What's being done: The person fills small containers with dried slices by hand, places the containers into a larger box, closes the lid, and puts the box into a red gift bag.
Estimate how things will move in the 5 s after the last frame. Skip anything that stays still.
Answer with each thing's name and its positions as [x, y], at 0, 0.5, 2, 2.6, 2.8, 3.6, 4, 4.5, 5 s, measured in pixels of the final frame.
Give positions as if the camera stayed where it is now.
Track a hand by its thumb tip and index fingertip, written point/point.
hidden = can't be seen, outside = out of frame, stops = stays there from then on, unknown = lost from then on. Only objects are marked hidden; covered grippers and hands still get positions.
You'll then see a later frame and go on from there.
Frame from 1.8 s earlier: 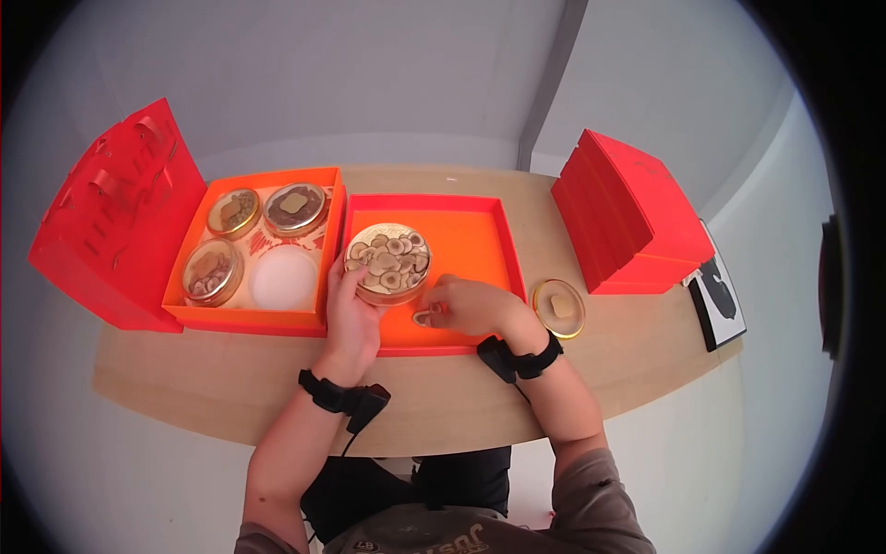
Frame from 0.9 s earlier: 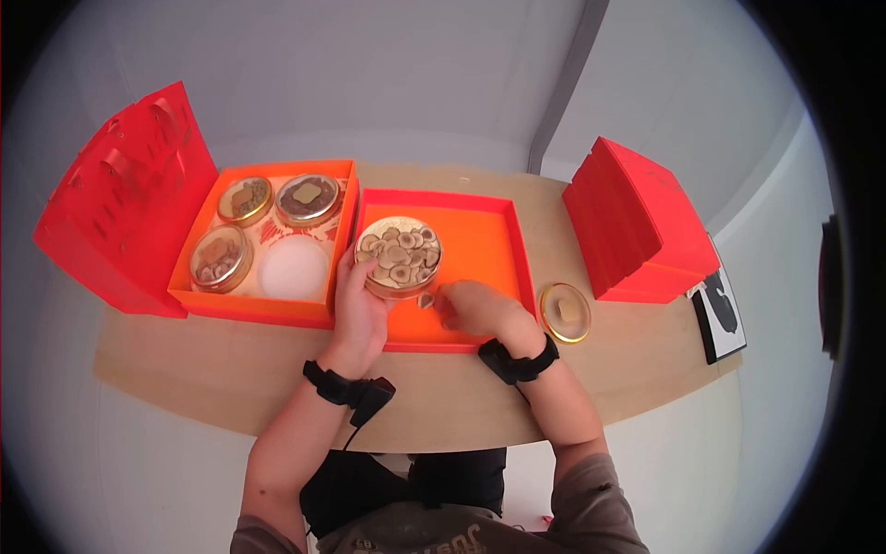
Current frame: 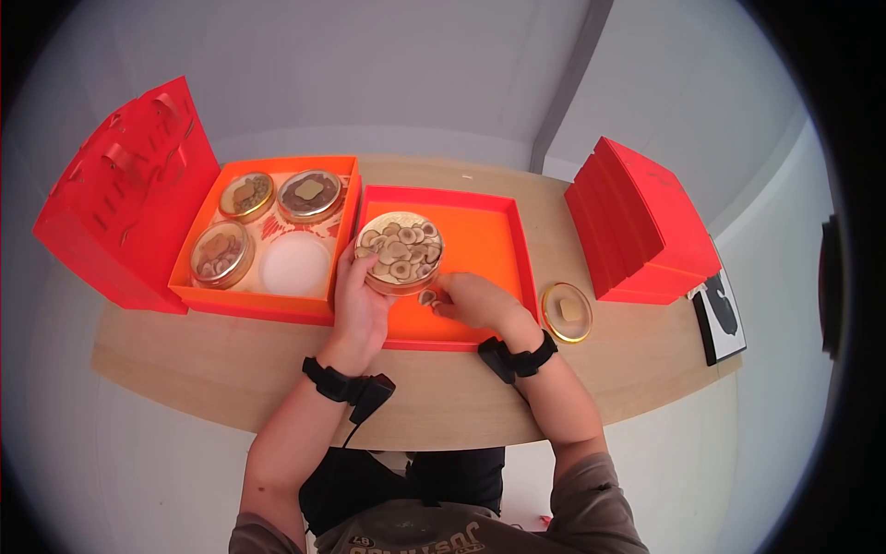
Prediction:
round clear container of dried slices: [399, 252] [403, 254] [436, 274] stops
round dried slice: [429, 298] [451, 293] [462, 231] [457, 243] [456, 244] hidden hidden hidden hidden
left hand: [371, 254]/[367, 235] [371, 253]/[374, 237] [402, 264]/[412, 246] [403, 264]/[412, 248] [402, 264]/[412, 247] [399, 257]/[410, 249] [401, 261]/[414, 250] [414, 268]/[411, 248] [423, 274]/[412, 248]
right hand: [440, 309]/[431, 295] [456, 295]/[463, 287] [465, 236]/[466, 234] [465, 239]/[464, 238] [465, 239]/[465, 234] [453, 241]/[461, 224] [442, 256]/[449, 238] [447, 249]/[447, 244] [445, 249]/[446, 244]

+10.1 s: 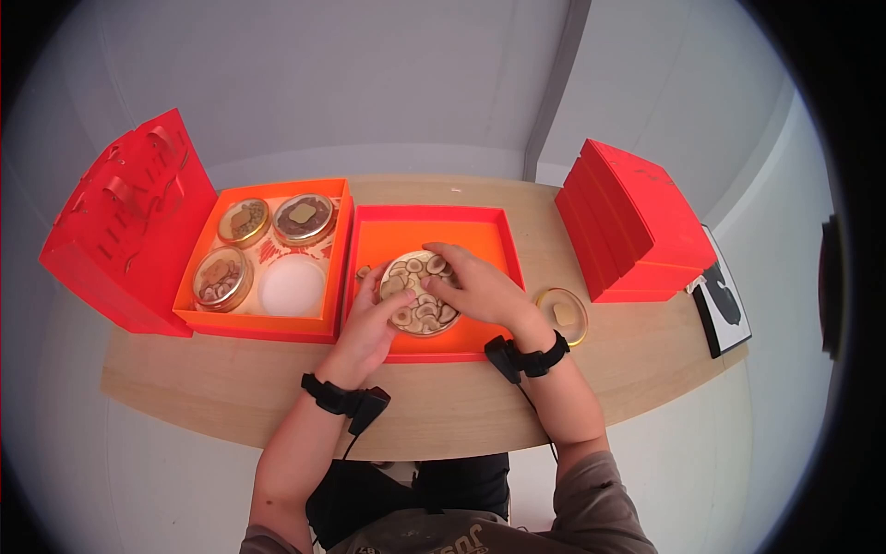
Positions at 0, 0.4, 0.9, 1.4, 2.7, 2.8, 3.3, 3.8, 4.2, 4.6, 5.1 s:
round clear container of dried slices: [421, 294] [420, 293] [420, 293] [421, 294] [497, 289] [499, 292] [501, 291] [500, 292] [499, 292] [495, 294] [490, 295]
left hand: [407, 292]/[399, 265] [404, 290]/[396, 264] [406, 289]/[397, 264] [405, 287]/[400, 265] [404, 282]/[405, 271] [410, 275]/[414, 264] [362, 337]/[380, 273] [356, 324]/[378, 268] [361, 299]/[371, 276] [366, 289]/[371, 277] [371, 289]/[373, 274]
right hand: [427, 281]/[431, 247] [442, 271]/[437, 238] [436, 276]/[436, 239] [428, 274]/[435, 239] [526, 255]/[504, 259] [532, 255]/[509, 260] [537, 254]/[516, 257] [532, 256]/[514, 258] [530, 257]/[512, 258] [525, 259]/[508, 261] [519, 262]/[503, 261]

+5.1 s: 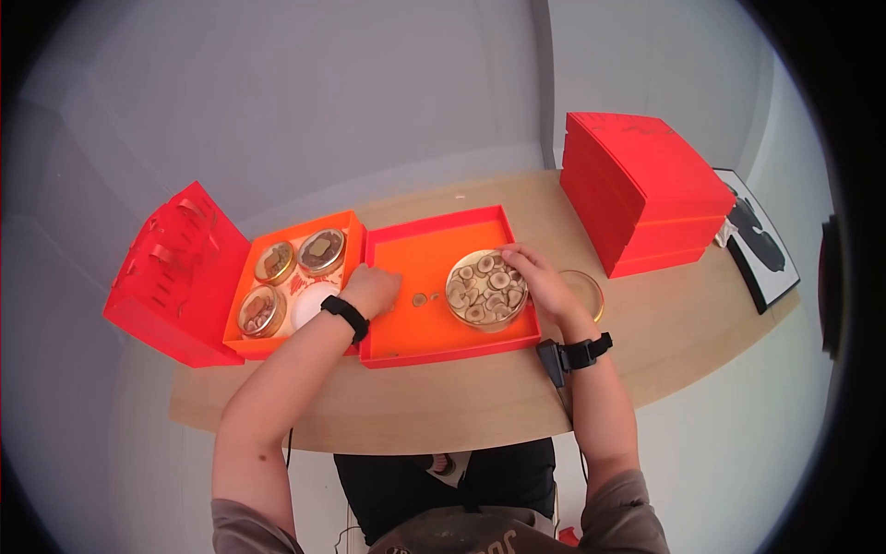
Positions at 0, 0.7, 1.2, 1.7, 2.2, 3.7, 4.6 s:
round dried slice: hidden [399, 299] [403, 300] hidden hidden [480, 270] hidden
left hand: [387, 302]/[388, 289] [391, 296]/[390, 279] [395, 302]/[392, 290] [399, 297]/[392, 293] [405, 294]/[397, 288] [483, 276]/[480, 273] [400, 302]/[405, 284]

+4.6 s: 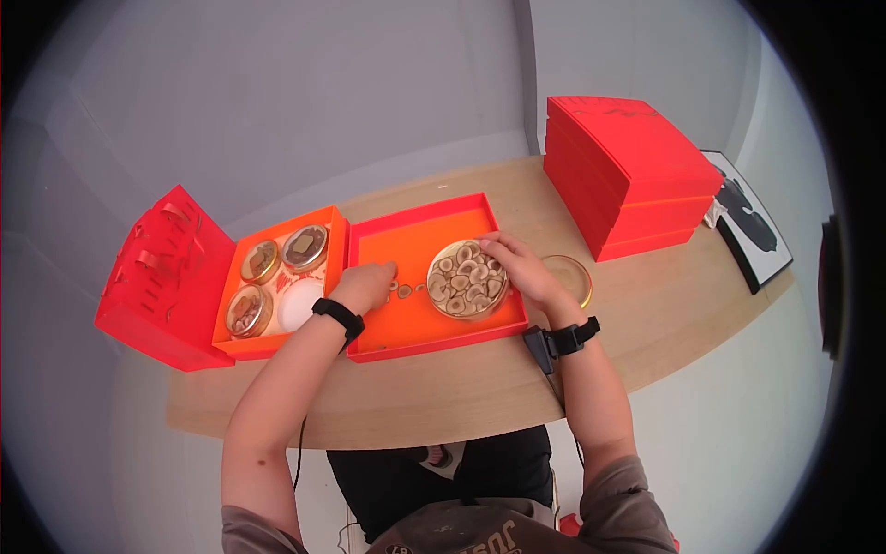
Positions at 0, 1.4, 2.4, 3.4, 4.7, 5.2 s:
left hand: [385, 294]/[389, 276] [392, 299]/[391, 290] [430, 242]/[426, 236] [406, 286]/[389, 287] [410, 265]/[405, 259] [412, 283]/[413, 275]

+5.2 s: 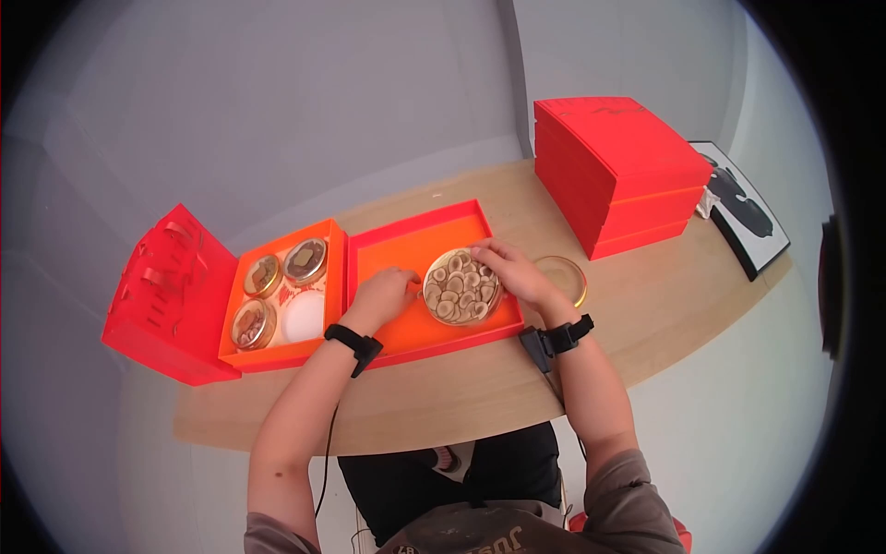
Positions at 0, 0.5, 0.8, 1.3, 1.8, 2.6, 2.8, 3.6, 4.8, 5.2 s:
round clear container of dried slices: [462, 287] [462, 286] [462, 286] [462, 286] [445, 284] [430, 305] [429, 299] [430, 300] [429, 301] [422, 300]
round clear lid with gold rim: [558, 283] [558, 283] [558, 283] [558, 283] [558, 283] [558, 283] [558, 283] [558, 283] [442, 291] [432, 293]
left hand: [410, 291]/[410, 282] [411, 289]/[413, 286] [410, 285]/[412, 285] [445, 262]/[439, 257] [449, 328]/[412, 273] [421, 314]/[398, 286] [425, 326]/[402, 292] [426, 333]/[402, 296] [416, 333]/[388, 293] [413, 333]/[388, 295]
right hand: [474, 250]/[468, 255] [475, 249]/[467, 253] [475, 249]/[469, 252] [475, 250]/[468, 254] [463, 253]/[458, 262] [442, 278]/[444, 282] [441, 274]/[449, 278] [553, 240]/[560, 231] [437, 324]/[433, 257] [421, 330]/[420, 270]

